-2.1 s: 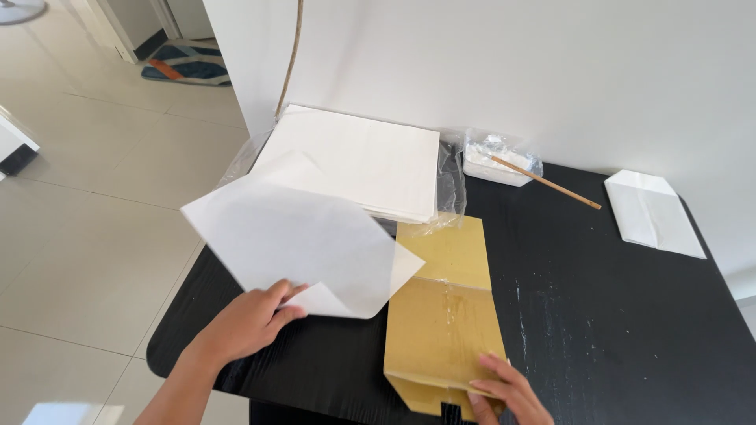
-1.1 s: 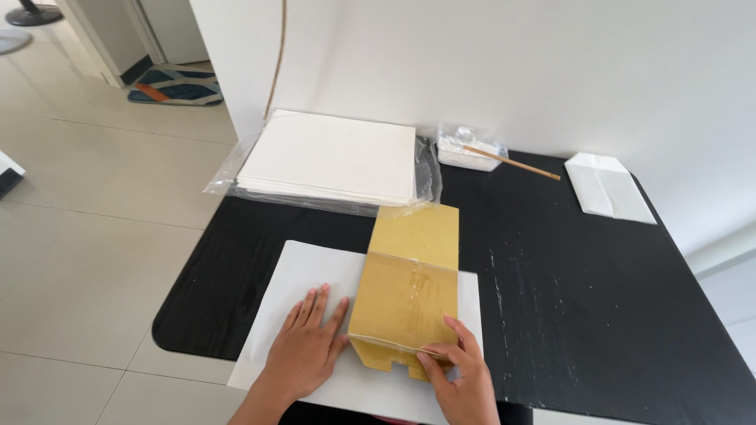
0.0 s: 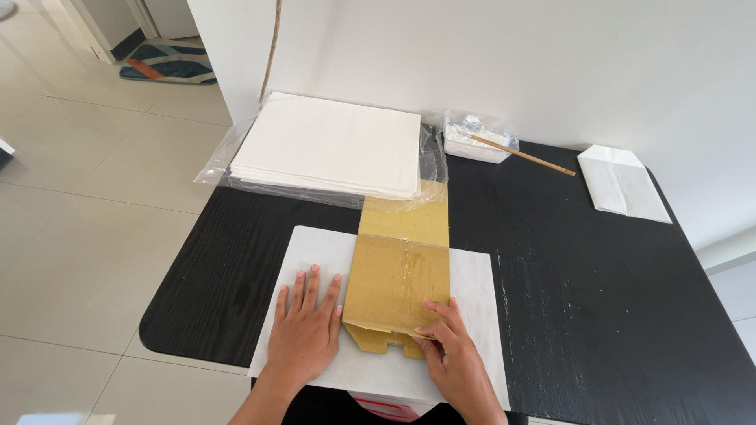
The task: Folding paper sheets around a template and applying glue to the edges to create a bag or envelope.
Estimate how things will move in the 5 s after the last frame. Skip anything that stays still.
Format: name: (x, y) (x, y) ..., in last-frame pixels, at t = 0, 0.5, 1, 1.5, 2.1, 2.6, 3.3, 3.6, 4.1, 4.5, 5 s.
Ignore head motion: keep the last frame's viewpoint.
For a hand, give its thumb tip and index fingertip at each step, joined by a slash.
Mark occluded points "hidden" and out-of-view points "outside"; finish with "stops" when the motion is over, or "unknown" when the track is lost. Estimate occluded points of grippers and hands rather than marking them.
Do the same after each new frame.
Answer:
white paper sheet: (343, 319) (348, 303) (348, 303) (348, 303) (348, 303) (348, 303) (348, 303) (348, 303) (343, 297) (342, 299) (382, 302)
yellow cardboard template: (402, 264) (401, 262) (402, 258) (403, 255) (410, 254) (412, 253) (421, 252) stops
left hand: (340, 310)/(338, 276) (340, 308)/(338, 274) (343, 304)/(342, 270) (345, 302)/(344, 269) (361, 297)/(343, 268) (359, 296)/(343, 268) (358, 306)/(332, 269) (327, 319)/(285, 275) (345, 319)/(315, 276) (329, 312)/(313, 313) (355, 278)/(356, 256)
right hand: (420, 340)/(418, 341) (420, 339)/(419, 342) (422, 333)/(422, 338) (420, 334)/(422, 337) (435, 338)/(431, 333) (428, 338)/(427, 334) (407, 345)/(427, 306) (404, 348)/(424, 339) (404, 347)/(419, 318) (410, 348)/(412, 327) (412, 349)/(412, 333)

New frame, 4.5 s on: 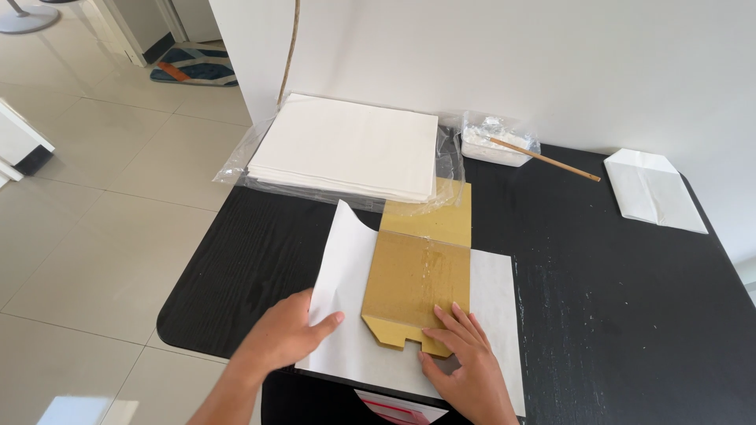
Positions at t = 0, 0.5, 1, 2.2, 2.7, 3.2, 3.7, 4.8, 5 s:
white paper sheet: (352, 301) (392, 306) (408, 321) (353, 299) stops
yellow cardboard template: (422, 263) (422, 263) (422, 263) (416, 258) (407, 253) (399, 249) stops
left hand: (339, 314)/(323, 314) (365, 281)/(369, 258) (419, 297)/(404, 254) (382, 329)/(386, 308) (371, 324)/(378, 317) stops
right hand: (421, 354)/(423, 332) (422, 355)/(423, 338) (433, 351)/(431, 351) (445, 342)/(440, 336) (438, 334)/(447, 332) (431, 333)/(458, 307) (434, 333)/(456, 305) (434, 337)/(442, 309) (436, 335)/(442, 308)

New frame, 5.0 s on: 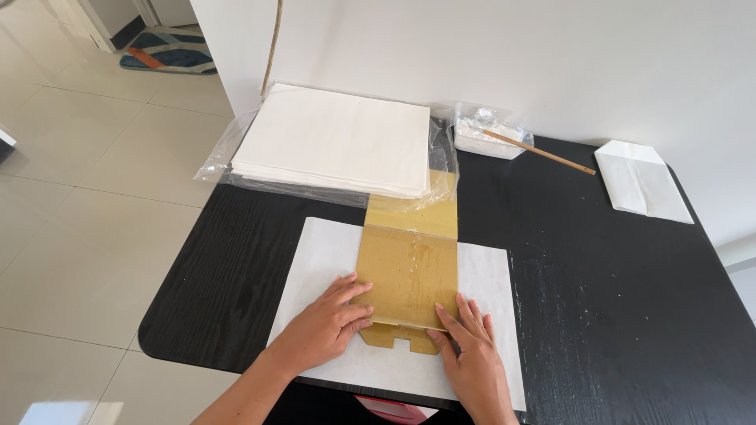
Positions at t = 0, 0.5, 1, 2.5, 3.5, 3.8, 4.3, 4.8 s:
white paper sheet: (351, 301) (351, 301) (342, 302) (397, 314) stops
yellow cardboard template: (409, 259) (433, 260) stops
left hand: (368, 323)/(373, 314) (328, 307)/(286, 271) (324, 282)/(297, 258) (407, 275)/(387, 234) (408, 283)/(392, 237) (415, 312)/(403, 264) (421, 363)/(414, 307) (412, 408)/(390, 337)
right hand: (433, 334)/(438, 306) (418, 349)/(439, 307) (417, 349)/(439, 308) (434, 350)/(427, 331) (436, 354)/(427, 342) (427, 358)/(423, 343) (425, 339)/(416, 309) (399, 282)/(405, 247)

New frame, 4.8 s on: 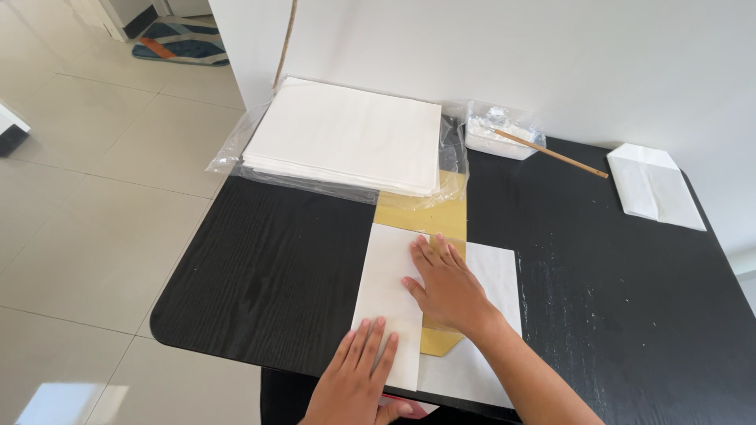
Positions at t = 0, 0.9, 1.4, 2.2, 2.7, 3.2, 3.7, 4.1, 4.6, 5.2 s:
white paper sheet: (404, 309) (404, 309) (404, 309) (409, 307) (414, 308) (422, 309) (423, 310) (424, 306) stops
yellow cardboard template: (426, 220) (426, 220) (426, 220) (426, 220) (426, 220) (426, 220) (426, 220) (446, 202) (439, 206) (443, 214)
left hand: (415, 404)/(395, 334) (371, 312)/(375, 283) (402, 301)/(407, 240) (410, 310)/(411, 237) (419, 310)/(421, 235) (425, 308)/(430, 235) (428, 307)/(431, 233) (416, 331)/(444, 246) (422, 330)/(439, 244) (402, 326)/(400, 270)
right hand: (406, 279)/(412, 245) (441, 261)/(438, 240) (484, 242)/(486, 237) (481, 252)/(493, 244) (496, 264)/(512, 224) (464, 255)/(458, 223) (446, 278)/(445, 233) (440, 275)/(442, 237) (461, 309)/(468, 260) (481, 338)/(491, 301)

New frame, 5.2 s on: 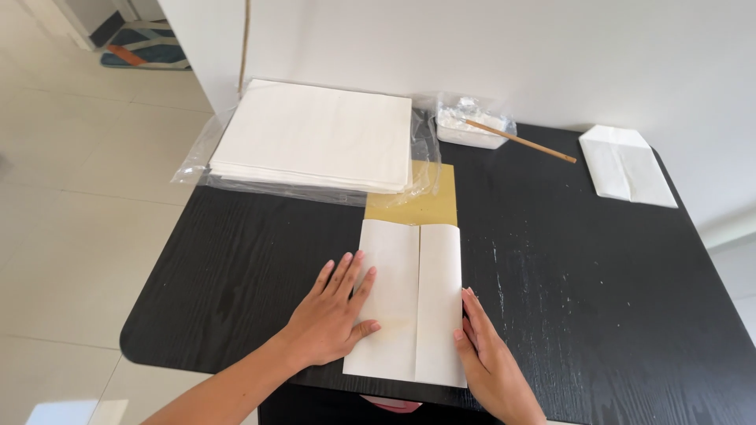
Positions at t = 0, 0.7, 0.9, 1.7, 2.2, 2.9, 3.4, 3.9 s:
white paper sheet: (409, 301) (409, 300) (411, 301) (428, 303) (425, 300) (418, 299) stops
yellow cardboard template: (412, 210) (428, 218) (430, 226) (435, 233) (412, 206) stops
left hand: (381, 324)/(374, 269) (401, 304)/(393, 257) (408, 309)/(405, 260) (447, 356)/(459, 307) (445, 341)/(456, 305) (418, 308)/(415, 245) (417, 333)/(419, 233) (421, 315)/(427, 249)
right hand: (458, 331)/(468, 292) (471, 364)/(478, 308) (465, 352)/(485, 306) (503, 339)/(491, 375) (598, 348)/(506, 300) (546, 298)/(486, 279) (457, 299)/(437, 279) (449, 302)/(463, 269)

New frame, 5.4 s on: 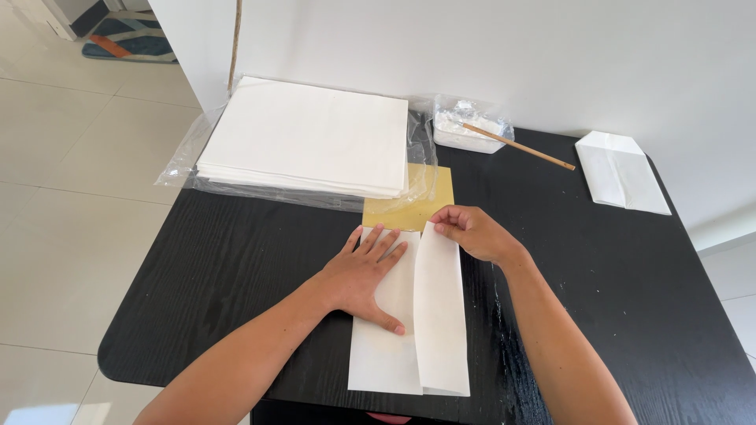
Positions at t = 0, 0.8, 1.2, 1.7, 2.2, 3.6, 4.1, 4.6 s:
left hand: (411, 338)/(405, 249) (409, 337)/(406, 247) (401, 344)/(403, 248) (400, 344)/(411, 247) (401, 344)/(411, 256) (408, 284)/(409, 249) (411, 288)/(410, 249) (403, 278)/(405, 234)
right hand: (435, 228)/(429, 229) (427, 231)/(419, 232) (425, 239)/(419, 236) (417, 241)/(414, 232) (417, 244)/(419, 223) (382, 355)/(415, 300) outside/(423, 360) (413, 393)/(438, 351)

